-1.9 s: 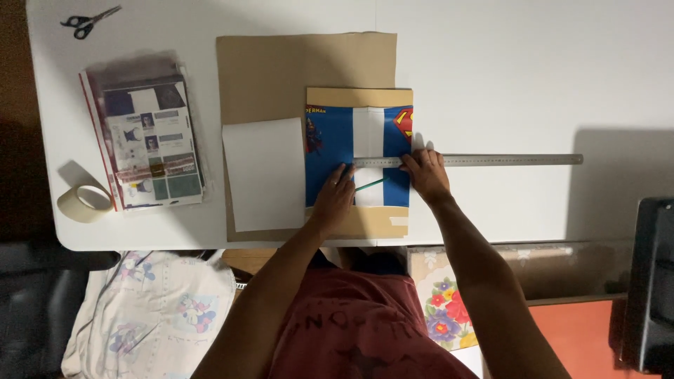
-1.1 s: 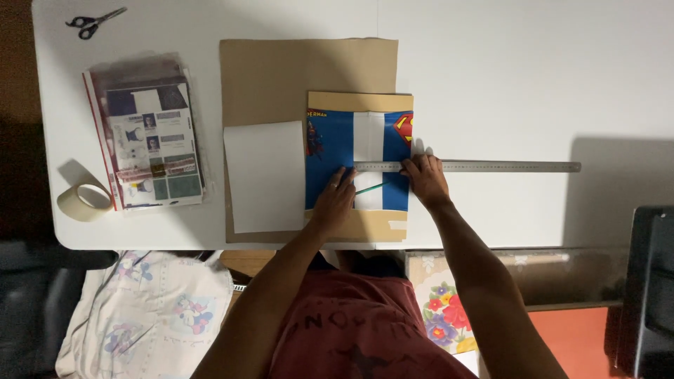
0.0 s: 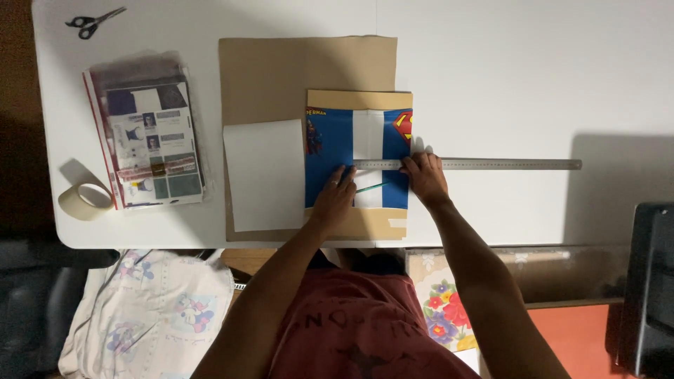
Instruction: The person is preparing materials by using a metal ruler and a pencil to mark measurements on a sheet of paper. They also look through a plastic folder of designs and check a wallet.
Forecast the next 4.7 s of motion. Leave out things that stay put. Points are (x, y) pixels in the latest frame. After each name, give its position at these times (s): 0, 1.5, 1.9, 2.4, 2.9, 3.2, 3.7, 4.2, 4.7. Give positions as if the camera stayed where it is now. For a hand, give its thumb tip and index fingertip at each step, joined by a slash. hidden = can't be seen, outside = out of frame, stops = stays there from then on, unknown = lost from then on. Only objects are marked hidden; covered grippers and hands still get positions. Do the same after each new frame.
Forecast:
long metal ruler: (468, 164) (437, 168) (377, 190) (302, 209) (330, 228) (333, 229) (331, 236) (400, 246) (494, 291)
green pencil: (369, 187) (333, 185) (213, 178) (237, 168) (245, 165) (238, 165) (271, 168) (347, 171) (337, 153)
blue Superman garment on cardboard: (359, 160) (359, 160) (359, 160) (359, 160) (359, 160) (359, 167) (360, 165) (400, 144) (407, 157)
left hand: (355, 195)/(354, 185) (326, 200)/(321, 187) (240, 191)/(230, 202) (248, 193)/(238, 189) (259, 190)/(247, 186) (256, 189)/(242, 184) (284, 188)/(273, 186) (363, 171)/(359, 174) (359, 173)/(351, 170)
right hand: (397, 168)/(402, 158) (397, 172)/(387, 163) (331, 195)/(319, 181) (300, 209)/(302, 214) (301, 240)/(329, 234) (311, 234)/(334, 225) (317, 237)/(331, 230) (389, 235)/(397, 234) (451, 261)/(457, 263)

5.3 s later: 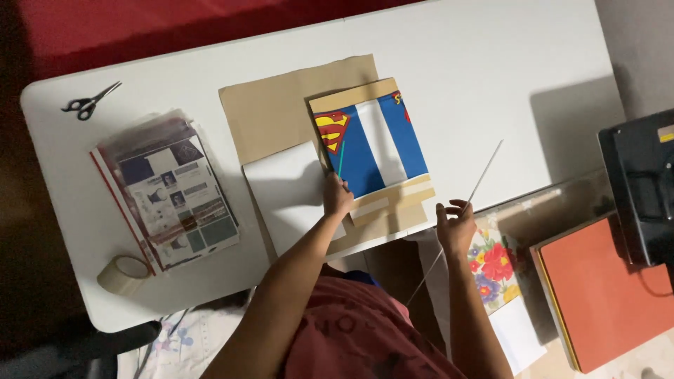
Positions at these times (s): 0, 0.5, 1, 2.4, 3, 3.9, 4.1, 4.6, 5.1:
long metal ruler: (464, 208) (361, 182) (380, 156) (369, 137) stops
green pencil: (341, 161) (266, 189) (246, 183) (305, 178) stops
left hand: (345, 180)/(340, 178) (284, 205)/(280, 208) (263, 195)/(261, 203) (292, 191)/(288, 190) stops
right hand: (440, 205)/(451, 202) (358, 185)/(363, 185) (338, 174)/(319, 170) (330, 158)/(315, 150) (331, 157)/(314, 150) (321, 157)/(312, 147) stops

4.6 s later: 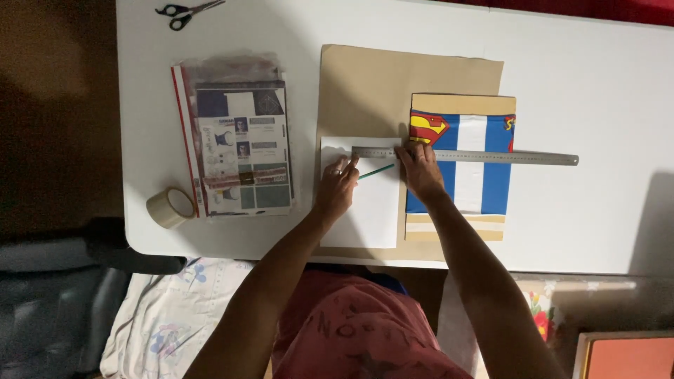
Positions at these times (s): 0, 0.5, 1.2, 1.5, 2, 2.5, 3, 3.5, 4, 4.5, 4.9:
green pencil: (375, 172) (374, 173) (373, 171) (372, 171) (373, 172) (372, 172) (351, 157) (325, 169) (322, 169) (327, 133) (345, 108)
left hand: (356, 180)/(354, 176) (356, 180)/(353, 176) (355, 181)/(352, 178) (355, 181)/(352, 177) (355, 180)/(353, 175) (355, 180)/(353, 177) (345, 171)/(342, 169) (341, 176)/(338, 178) (340, 173)/(339, 171) (351, 142)/(350, 143) (365, 125)/(361, 121)
right hand: (400, 160)/(393, 149) (399, 159)/(393, 149) (400, 161)/(393, 148) (401, 161)/(393, 149) (400, 160)/(394, 149) (379, 175)/(377, 161) (352, 179)/(361, 155) stops

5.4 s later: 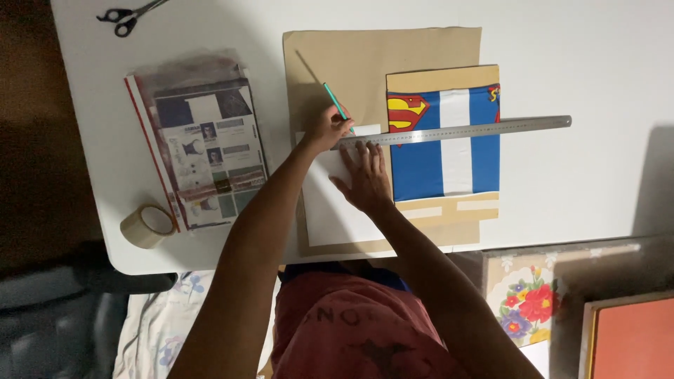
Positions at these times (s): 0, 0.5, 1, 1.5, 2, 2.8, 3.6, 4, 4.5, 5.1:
green pencil: (337, 104) (353, 102) (353, 104) (346, 100) (351, 103) (352, 102) (355, 106) (357, 108) (356, 107) (328, 95)
left hand: (354, 122)/(351, 118) (370, 122)/(365, 116) (367, 122)/(364, 117) (365, 121)/(360, 116) (366, 121)/(362, 116) (368, 120)/(363, 116) (368, 123)/(363, 120) (368, 125)/(363, 122) (368, 122)/(362, 121) (345, 113)/(340, 117)
right hand: (332, 182)/(342, 146) (332, 181)/(346, 148) (331, 182)/(353, 147) (331, 182)/(353, 146) (331, 181)/(353, 146) (331, 180)/(353, 146) (330, 178)/(351, 144) (332, 178)/(351, 146) (331, 177)/(350, 145) (345, 171)/(356, 145)

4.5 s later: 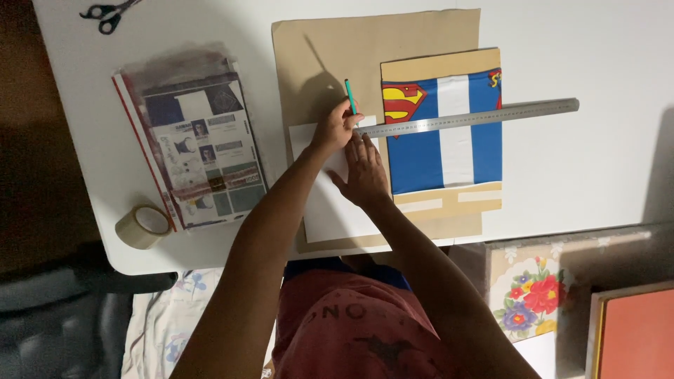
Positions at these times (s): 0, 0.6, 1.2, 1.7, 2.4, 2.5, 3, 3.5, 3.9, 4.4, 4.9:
long metal ruler: (454, 121) (454, 124) (467, 117) (371, 87) (331, 141) stops
green pencil: (352, 100) (322, 88) (367, 143) (342, 202) (332, 215) (334, 216) (344, 220) (352, 228) (355, 236) (359, 237) (355, 244)
left hand: (364, 115)/(358, 114) (340, 106)/(336, 111) (363, 163)/(359, 160) (348, 218)/(348, 224) (335, 230)/(337, 239) (337, 231)/(339, 240) (348, 237)/(344, 236) (348, 242)/(343, 236) (346, 250)/(343, 245) (348, 252)/(344, 244) (344, 257)/(340, 251)
right hand: (328, 173)/(347, 139) (342, 166)/(352, 139) (392, 149)/(403, 151) (356, 185)/(363, 186) (345, 214)/(350, 211) (345, 214)/(349, 210) (353, 212)/(352, 202) (343, 204)/(335, 157) (340, 214)/(334, 159) stops

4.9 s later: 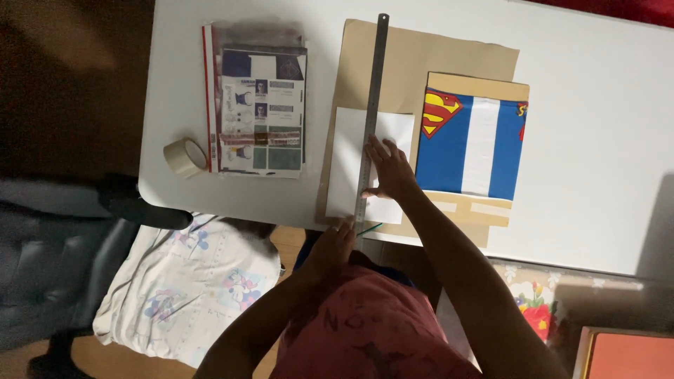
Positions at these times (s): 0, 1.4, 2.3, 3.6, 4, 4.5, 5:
green pencil: (369, 230) (310, 178) (306, 184) stops
left hand: (355, 242)/(352, 236) (306, 187)/(298, 186) (303, 260)/(291, 242) (291, 366)/(289, 367) (288, 368)/(289, 368) (285, 359)/(286, 361) (284, 358)/(286, 361)

